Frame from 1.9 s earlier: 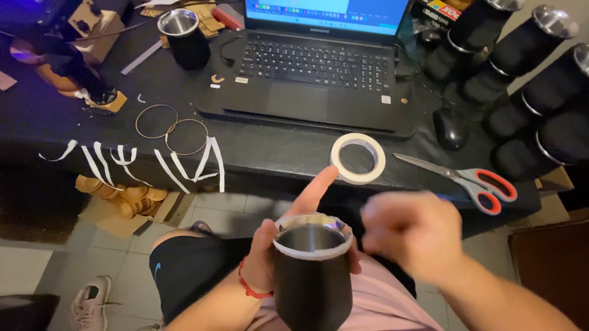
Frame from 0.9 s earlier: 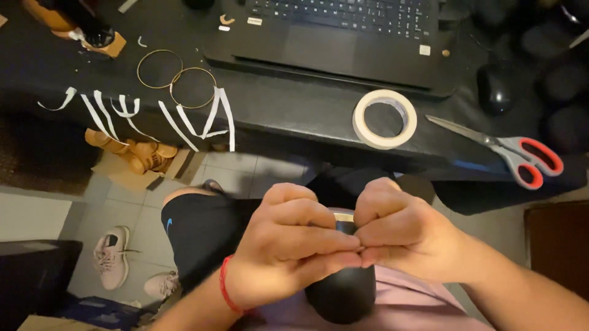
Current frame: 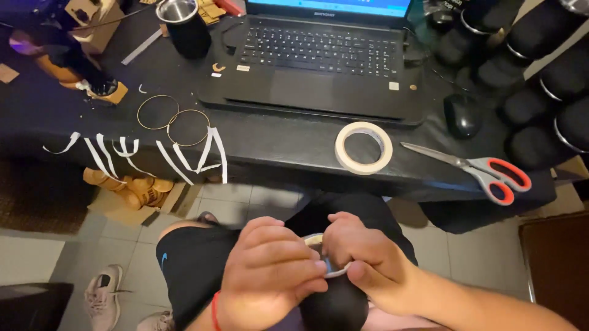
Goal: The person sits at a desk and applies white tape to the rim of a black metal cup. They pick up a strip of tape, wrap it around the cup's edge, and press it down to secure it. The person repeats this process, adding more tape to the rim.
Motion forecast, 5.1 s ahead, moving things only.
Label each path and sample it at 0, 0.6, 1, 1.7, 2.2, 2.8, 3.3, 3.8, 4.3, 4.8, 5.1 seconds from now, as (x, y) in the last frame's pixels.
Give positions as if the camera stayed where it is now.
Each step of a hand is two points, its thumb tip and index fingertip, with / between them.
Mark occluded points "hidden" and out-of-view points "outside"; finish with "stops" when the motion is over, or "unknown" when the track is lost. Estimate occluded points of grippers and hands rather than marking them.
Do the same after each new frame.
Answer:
black metal cup: (335, 290) (338, 283) (328, 282) (356, 275) (333, 243) (349, 232) (351, 246) (347, 281) (326, 265) (273, 218) (263, 227)
left hand: (324, 284)/(322, 273) (307, 290)/(318, 276) (306, 280)/(326, 263) (315, 281)/(340, 256) (305, 264)/(314, 245) (318, 259)/(314, 199) (322, 271)/(333, 249) (309, 251)/(320, 247) (287, 223)/(294, 224) (253, 228)/(251, 180) (216, 230)/(251, 178)
right hand: (353, 263)/(350, 276) (372, 241)/(329, 227) (359, 282)/(296, 244) (337, 260)/(310, 225) (345, 278)/(322, 210) (388, 216)/(316, 239) (382, 222)/(309, 230) (358, 213)/(299, 222) (352, 286)/(312, 243) (295, 261)/(304, 228) (295, 265)/(280, 191)

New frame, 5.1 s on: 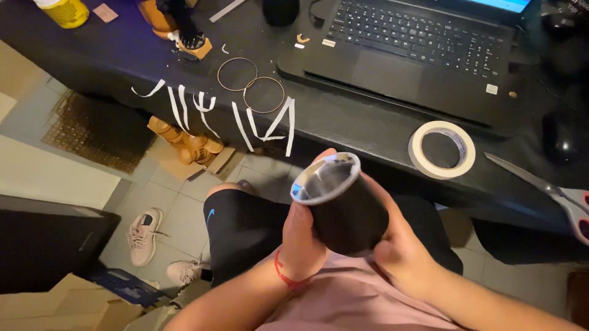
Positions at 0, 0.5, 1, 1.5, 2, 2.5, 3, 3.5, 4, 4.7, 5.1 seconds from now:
black metal cup: (341, 206) (354, 194) (353, 196) (413, 186) (445, 194) (440, 192) (434, 194) (328, 213) (262, 246) (243, 243) (238, 244)
left hand: (300, 197)/(332, 155) (308, 188)/(325, 155) (309, 190)/(333, 154) (358, 160)/(389, 115) (408, 174)/(423, 116) (396, 149)/(425, 128) (389, 151)/(440, 146) (306, 203)/(324, 168) (235, 240)/(266, 208) (211, 239)/(245, 208) (207, 241)/(243, 208)
right hand: (379, 251)/(356, 174) (343, 240)/(383, 183) (350, 236)/(376, 200) (400, 250)/(464, 202) (424, 262)/(494, 203) (429, 251)/(485, 193) (409, 242)/(482, 214) (361, 247)/(360, 230) (322, 165)/(317, 157) (305, 120)/(303, 108) (302, 115)/(300, 94)

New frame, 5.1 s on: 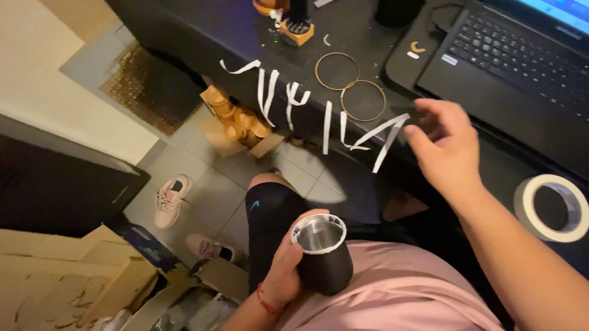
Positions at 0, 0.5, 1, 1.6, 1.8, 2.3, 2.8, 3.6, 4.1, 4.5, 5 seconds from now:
black metal cup: (324, 255) (313, 256) (304, 252) (304, 254) (304, 255) (295, 251) (337, 247) (416, 279) (416, 275) stops
white tape strip: (289, 107) (289, 107) (289, 107) (289, 107) (289, 107) (282, 107) (379, 247) (463, 298) (454, 296) stops
left hand: (298, 246)/(325, 214) (288, 251)/(315, 215) (276, 241)/(305, 213) (278, 243)/(307, 214) (277, 246)/(306, 215) (267, 243)/(296, 212) (319, 224)/(334, 198) (410, 269)/(417, 228) (435, 293)/(414, 235) (450, 315)/(415, 231) (437, 288)/(417, 235)
right hand: (411, 129)/(415, 106) (319, 166)/(310, 158) (355, 202)/(348, 187) (313, 161)/(310, 145) (290, 118)/(300, 110) (283, 123)/(281, 128) (393, 250)/(400, 266) (487, 306)/(478, 317) (474, 306)/(476, 322) stops

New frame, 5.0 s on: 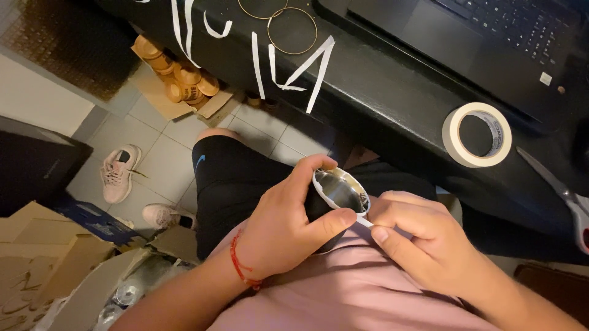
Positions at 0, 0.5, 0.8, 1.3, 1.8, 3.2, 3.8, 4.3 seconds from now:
black metal cup: (333, 204) (330, 209) (333, 211) (344, 224) (350, 231) (344, 259) (389, 275) (417, 285)
white tape strip: (363, 221) (356, 208) (352, 208) (353, 218) (356, 227) (358, 244) (393, 242) (422, 259)
left hand: (347, 214)/(334, 168) (331, 201)/(329, 166) (332, 200)/(334, 167) (325, 200)/(352, 177) (328, 203)/(362, 184) (305, 216)/(326, 175) (362, 249)/(370, 241) (416, 276)/(399, 260)
right hand: (375, 227)/(382, 244) (376, 211)/(387, 226) (373, 207)/(384, 218) (384, 211)/(396, 225) (382, 209)/(389, 222) (393, 257)/(373, 247) (441, 235)/(408, 252) (434, 244)/(426, 264)

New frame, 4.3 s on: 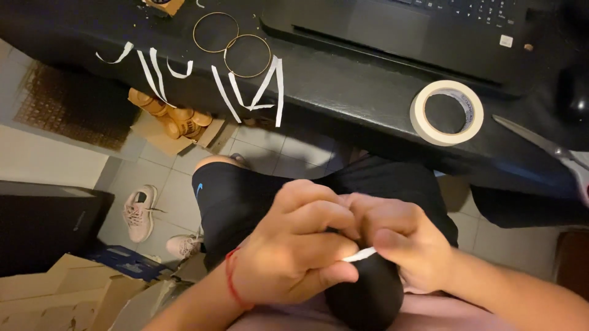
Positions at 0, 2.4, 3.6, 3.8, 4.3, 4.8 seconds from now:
black metal cup: (364, 280) (501, 102) (367, 81) stops
thin gold ring: (248, 56) (248, 56) (357, 108) (357, 108) (355, 105) (350, 101)
left hand: (346, 274)/(350, 259) (253, 65)/outside (351, 122)/(337, 83) (351, 121)/(336, 83) (344, 109)/(334, 86) (301, 70)/(326, 64)
right hand: (373, 239)/(384, 257) (538, 132)/(560, 65) (365, 109)/(364, 50) (365, 110)/(364, 50) (364, 115)/(365, 53) (362, 104)/(364, 46)

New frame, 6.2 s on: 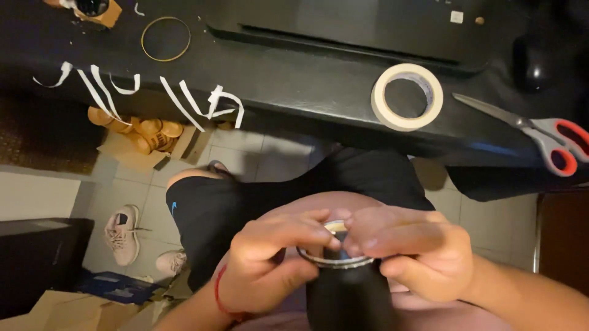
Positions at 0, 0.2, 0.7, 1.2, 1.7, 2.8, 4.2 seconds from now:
black metal cup: (348, 283) (358, 284) (364, 287) (363, 284) (344, 270) (335, 237) (386, 159)
thin gold ring: (337, 257) (358, 259) (363, 263) (353, 257) (352, 246) (332, 212) (296, 91)
left hand: (313, 272)/(332, 249) (330, 276)/(340, 268) (339, 281)/(349, 275) (324, 271)/(343, 243) (334, 260)/(348, 257) (316, 239)/(318, 240) (305, 120)/(308, 58)
right hand: (386, 267)/(367, 249) (389, 262)/(387, 263) (400, 262)/(389, 266) (398, 276)/(392, 264) (379, 265)/(377, 254) (377, 266)/(345, 164) (393, 202)/(415, 125)

